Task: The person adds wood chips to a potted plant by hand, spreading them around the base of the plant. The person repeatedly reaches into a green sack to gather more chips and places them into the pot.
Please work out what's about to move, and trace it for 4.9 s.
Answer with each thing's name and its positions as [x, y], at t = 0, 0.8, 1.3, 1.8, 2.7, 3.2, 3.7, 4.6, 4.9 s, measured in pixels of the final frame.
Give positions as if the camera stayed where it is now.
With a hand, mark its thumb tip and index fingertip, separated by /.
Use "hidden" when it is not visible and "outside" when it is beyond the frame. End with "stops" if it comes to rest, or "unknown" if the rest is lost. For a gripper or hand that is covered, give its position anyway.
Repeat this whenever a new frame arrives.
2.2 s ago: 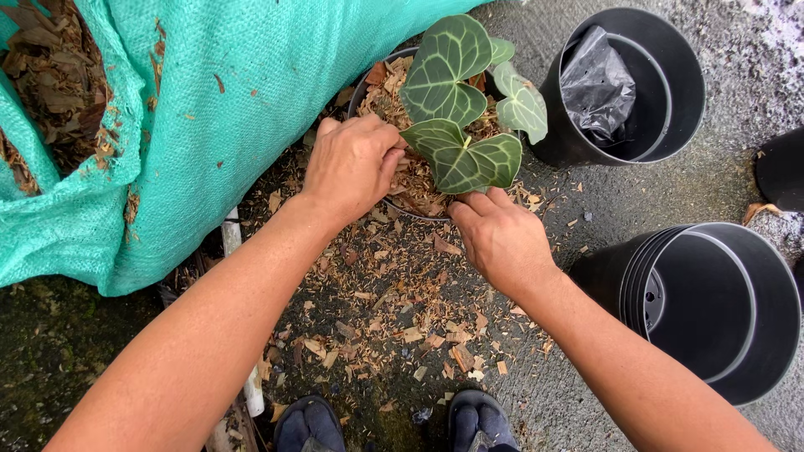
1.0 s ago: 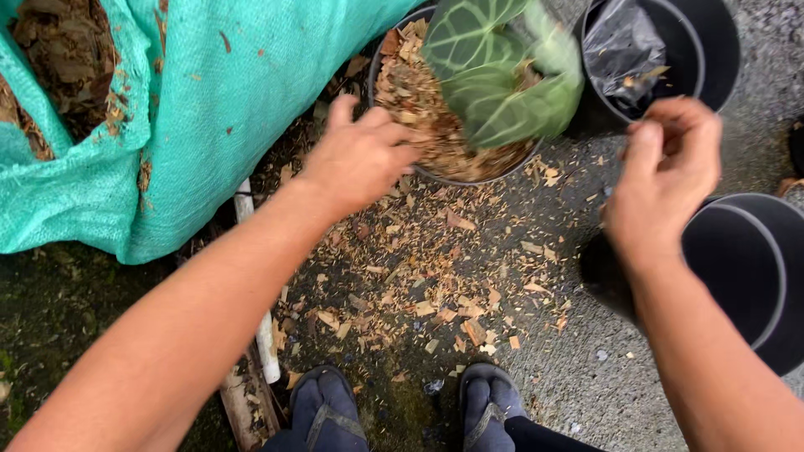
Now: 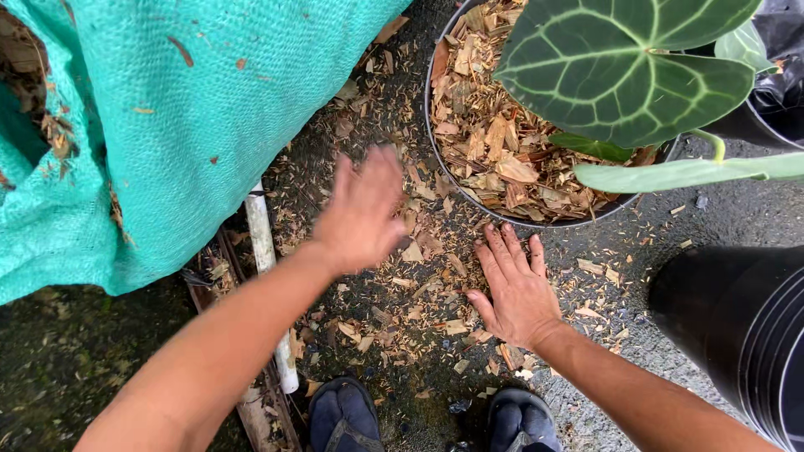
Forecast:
black pot with veined-leaf plant: [553, 107] [553, 107] [553, 107] [553, 107] [553, 107] [557, 115] [562, 122] [563, 115] [561, 114]
small handful of wood chips: hidden hidden [485, 291] [500, 288] [508, 81] hidden hidden hidden hidden
left hand: [404, 219]/[395, 160] [494, 376]/[526, 320] [454, 318]/[470, 250] [486, 314]/[525, 278] [499, 72]/[500, 43] [470, 198]/[450, 173] [443, 229]/[483, 182] [439, 225]/[472, 196] [437, 223]/[476, 186]
right hand: [469, 289]/[482, 241] [574, 301]/[588, 259] [603, 303]/[617, 261] [581, 305]/[595, 264] [582, 305]/[591, 276] [649, 179]/[636, 155] [578, 268]/[569, 246] [582, 227]/[582, 215] [750, 229]/[734, 222]

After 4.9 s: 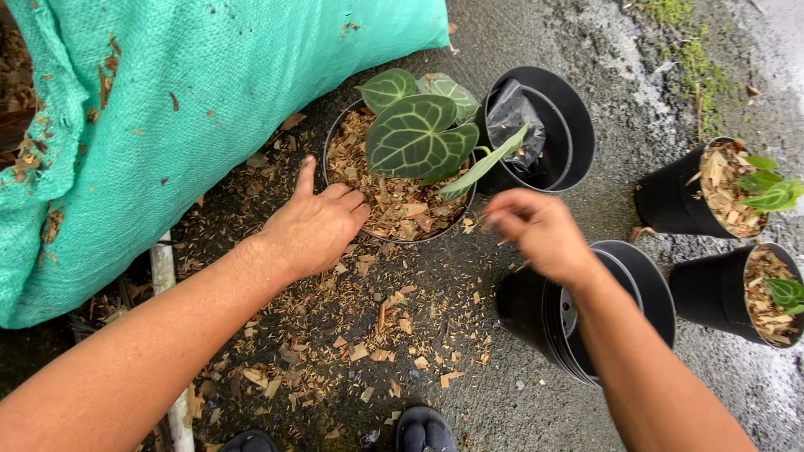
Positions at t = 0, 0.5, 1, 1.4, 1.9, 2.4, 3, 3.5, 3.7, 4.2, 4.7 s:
black pot with veined-leaf plant: [400, 166] [403, 166] [414, 162] [413, 165] [415, 163] [415, 159] [411, 155] [413, 161] [409, 162] [392, 174] [391, 169]
left hand: [330, 233]/[355, 209] [355, 229]/[371, 192] [366, 232]/[368, 205] [353, 231]/[343, 230] [358, 226]/[354, 219] [343, 235]/[345, 230] [348, 224]/[350, 184] [371, 231]/[377, 224] [350, 218]/[361, 216] [307, 233]/[303, 227] [337, 241]/[337, 234]
right hand: [494, 218]/[488, 216] [450, 249]/[448, 230] [409, 253]/[404, 221] [419, 250]/[422, 239] [444, 257]/[445, 234] [454, 240]/[451, 200] [402, 267]/[398, 220] [432, 247]/[429, 222] [432, 249]/[426, 230] [432, 255]/[439, 224] [415, 262]/[410, 233]

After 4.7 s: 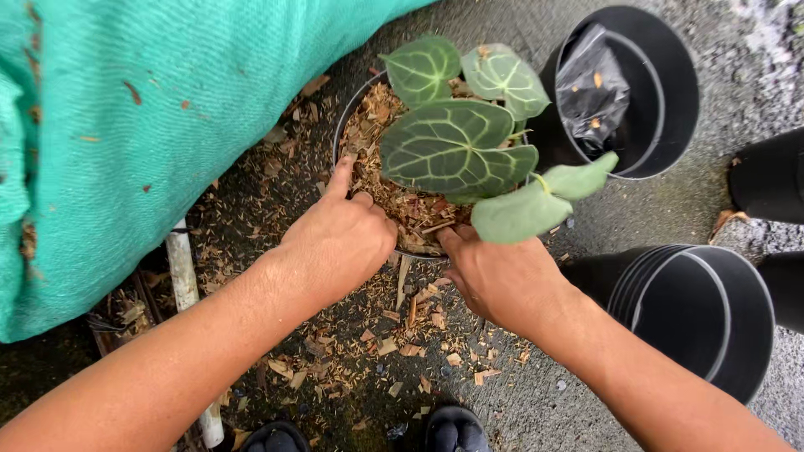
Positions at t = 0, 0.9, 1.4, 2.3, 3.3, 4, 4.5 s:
black pot with veined-leaf plant: [430, 163] [428, 169] [421, 177] [422, 175] [404, 196] [398, 221] [387, 256]
left hand: [363, 246]/[363, 237] [343, 257]/[338, 249] [326, 224]/[324, 234] [356, 249]/[349, 254] [289, 247]/[329, 216] [308, 214]/[322, 154] [319, 218]/[363, 168]
right hand: [455, 273]/[451, 236] [466, 250]/[450, 229] [468, 271]/[454, 242] [425, 293]/[420, 262] [438, 297]/[418, 266] [489, 299]/[477, 268] [472, 297]/[458, 270]

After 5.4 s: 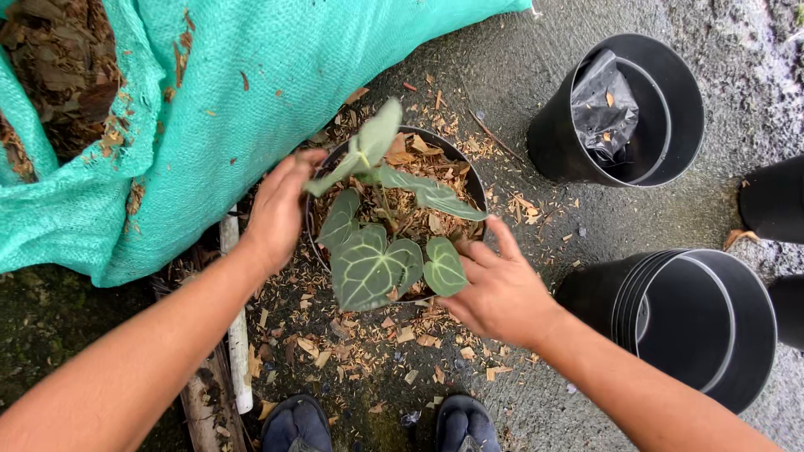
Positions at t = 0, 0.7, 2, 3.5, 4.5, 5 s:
left hand: [303, 164]/[326, 154] [366, 348]/[360, 292] [358, 304]/[369, 266] [358, 268]/[373, 215] [368, 264]/[376, 201] [354, 315]/[360, 273]
right hand: [441, 305]/[444, 277] [461, 292]/[461, 226] [454, 294]/[459, 272] [439, 261]/[435, 191] [420, 254]/[434, 184] [436, 305]/[437, 283]

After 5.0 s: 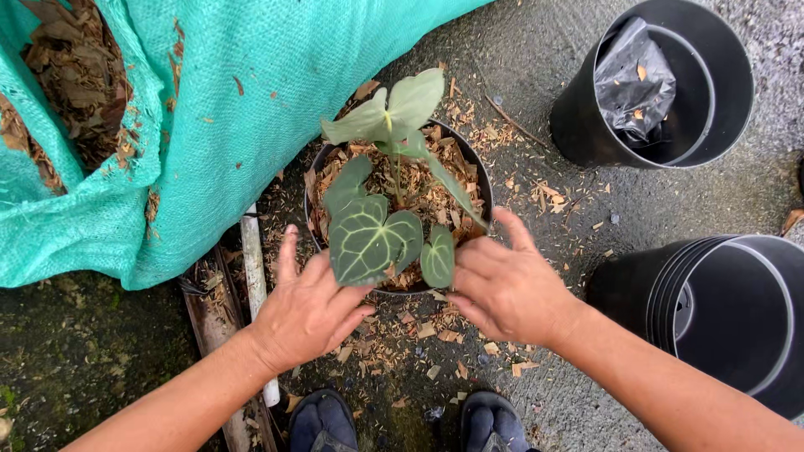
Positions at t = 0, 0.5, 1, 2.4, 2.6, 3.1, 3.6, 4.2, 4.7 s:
green woven sack of wood chips: [188, 113] [188, 113] [188, 113] [135, 63] [163, 81] [224, 7] [196, 2] outside [217, 84]
large handful of wood chips: hidden hidden hidden hidden hidden hidden hidden outside [109, 19]
left hand: [369, 311]/[374, 269] [354, 286]/[372, 255] [291, 272]/[312, 244] outside outside outside [23, 99]/outside outside outside/[1, 58]
right hand: [452, 301]/[452, 278] [432, 302]/[438, 290] [487, 271]/[461, 240] [40, 125]/[42, 104] [44, 137]/[57, 123] [126, 65]/[135, 63] [135, 90]/[96, 38] [55, 9]/outside outside/[51, 2]

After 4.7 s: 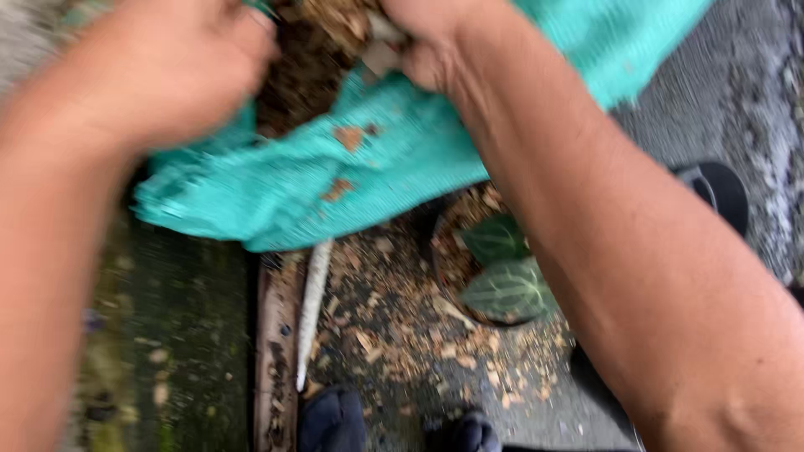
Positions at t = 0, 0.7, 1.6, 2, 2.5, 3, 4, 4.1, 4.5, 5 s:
green woven sack of wood chips: [402, 113] [452, 152] stops
large handful of wood chips: [352, 28] [793, 351] [567, 279] [560, 259] [567, 251] [583, 247] [682, 312] stops
left hand: [257, 31]/[262, 32] [608, 343]/[669, 282] [550, 285]/[560, 272] [583, 342]/[596, 328] [493, 384]/[519, 357] [459, 373]/[499, 333] [435, 322]/[470, 321] [428, 329]/[473, 323] [416, 330]/[473, 330] [428, 319]/[474, 320]
right hand: outside/[339, 10] outside/[791, 313] [586, 291]/[575, 256] [549, 318]/[553, 286] [540, 330]/[545, 316] [551, 271]/[551, 235] [527, 357]/[522, 339] [554, 335]/[554, 314] [553, 284]/[551, 249] [528, 358]/[532, 336]

